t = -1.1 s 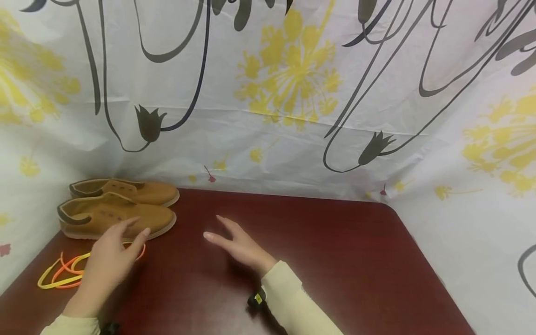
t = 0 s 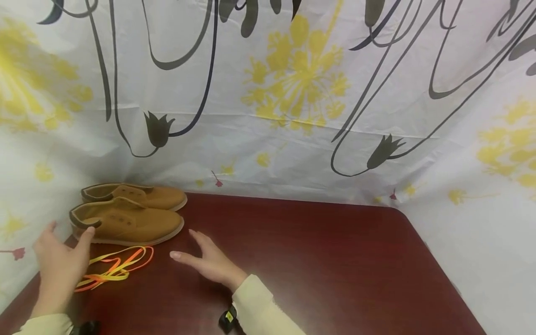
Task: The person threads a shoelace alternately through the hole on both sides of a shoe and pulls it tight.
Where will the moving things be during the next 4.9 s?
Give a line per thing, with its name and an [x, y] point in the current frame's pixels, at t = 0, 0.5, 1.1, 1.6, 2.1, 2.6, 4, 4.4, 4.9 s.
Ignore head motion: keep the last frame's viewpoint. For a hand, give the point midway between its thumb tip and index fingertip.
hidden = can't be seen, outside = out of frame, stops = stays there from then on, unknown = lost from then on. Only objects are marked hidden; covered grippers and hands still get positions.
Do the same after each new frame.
tan leather shoe: [126, 223] [126, 223] [126, 223] [128, 223] [127, 223] [128, 224] [166, 227] [190, 225] [221, 224]
left hand: [74, 223] [69, 223] [78, 220] [79, 217] [79, 215] [86, 215] [132, 216] [160, 215] [194, 215]
right hand: [186, 239] [172, 241] [164, 242] [163, 238] [168, 230] [173, 231] [210, 226] [235, 225] [263, 223]

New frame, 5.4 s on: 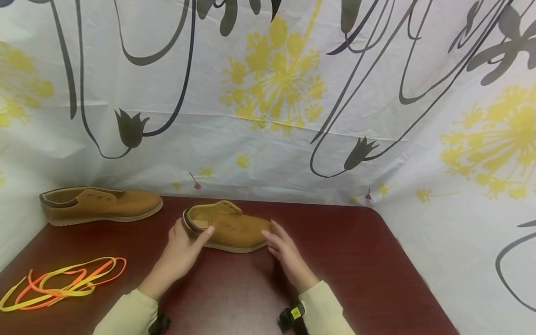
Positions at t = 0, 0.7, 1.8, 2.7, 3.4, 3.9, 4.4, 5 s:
tan leather shoe: [228, 228] [260, 232] [265, 235] stops
yellow shoelace: [63, 284] [63, 284] [63, 284] [63, 284] [104, 263] [111, 257] [128, 249] [163, 219]
left hand: [200, 223] [234, 231] [215, 235] [120, 259] [114, 264] [113, 257] [132, 243] [164, 229]
right hand: [272, 226] [301, 226] [306, 231] [303, 230] [303, 230] [303, 230] [305, 230] [312, 221]

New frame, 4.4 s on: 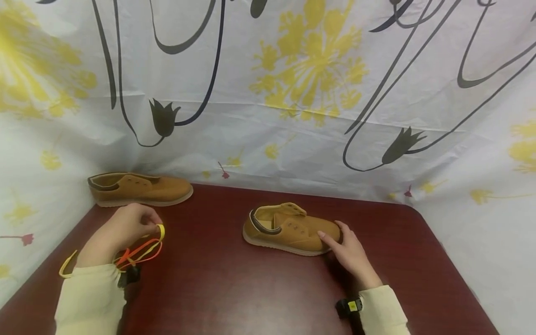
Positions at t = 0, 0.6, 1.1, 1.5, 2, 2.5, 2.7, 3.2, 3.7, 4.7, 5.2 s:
yellow shoelace: [143, 253] [168, 233] [133, 253] [162, 255] [175, 255] [180, 254] [185, 255] [194, 260] [269, 251] [269, 264] [274, 266]
left hand: [164, 229] [192, 218] [228, 227] [251, 236] [260, 243] [260, 263] [261, 268] [268, 273] [284, 239] [302, 228] [302, 228]
right hand: [334, 226] [342, 219] [286, 247] [256, 264] [266, 249] [285, 239] [290, 236] [302, 228] [320, 218] [309, 238] [309, 247]

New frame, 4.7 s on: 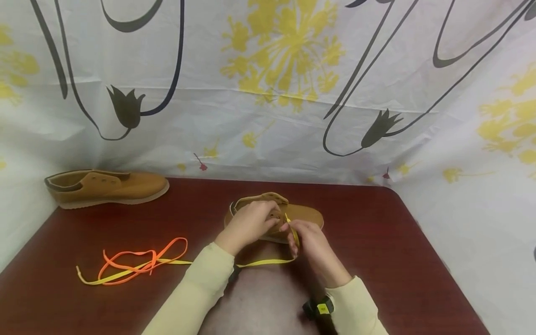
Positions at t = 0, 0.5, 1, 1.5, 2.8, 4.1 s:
yellow shoelace: [246, 264] [249, 268] [249, 268] [253, 267] [249, 269] [250, 249]
left hand: [284, 218] [284, 219] [285, 219] [281, 213] [282, 217] [291, 185]

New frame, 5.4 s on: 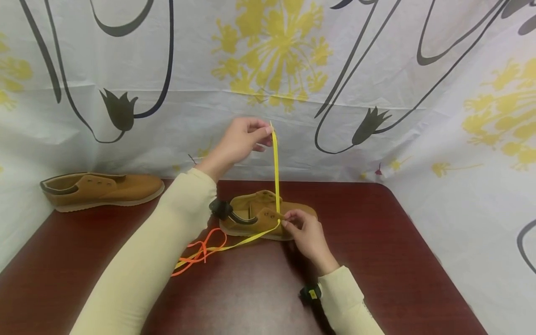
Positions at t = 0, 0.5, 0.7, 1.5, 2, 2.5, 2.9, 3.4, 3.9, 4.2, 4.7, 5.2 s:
yellow shoelace: [269, 231] [274, 227] [275, 226] [278, 213] [270, 214] [256, 228] [256, 232] [256, 232] [263, 228] [264, 228] [266, 225] [268, 225]
orange shoelace: [200, 250] [204, 250] [172, 253] stops
left hand: [278, 131] [283, 120] [288, 132] [267, 96] [287, 147] [286, 186] [280, 200] [274, 208] [275, 206] [276, 206] [281, 202] [280, 198]
right hand: [288, 221] [287, 221] [287, 222] [288, 222] [288, 221] [294, 207] [284, 198] stops

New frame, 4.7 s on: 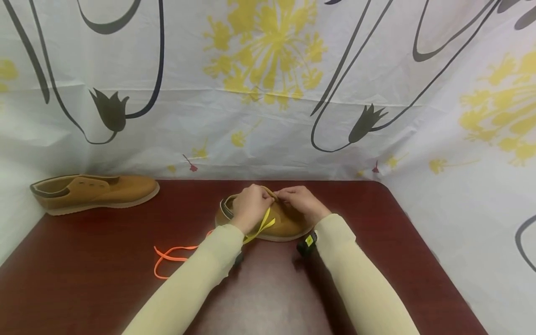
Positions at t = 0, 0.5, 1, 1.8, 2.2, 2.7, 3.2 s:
yellow shoelace: [263, 225] [264, 225] [261, 227] [265, 224] [270, 212] [271, 201] hidden
left hand: [277, 202] [277, 198] [270, 192] stops
right hand: [280, 195] [281, 194] [279, 194] [285, 187] [293, 171] [309, 145] unknown

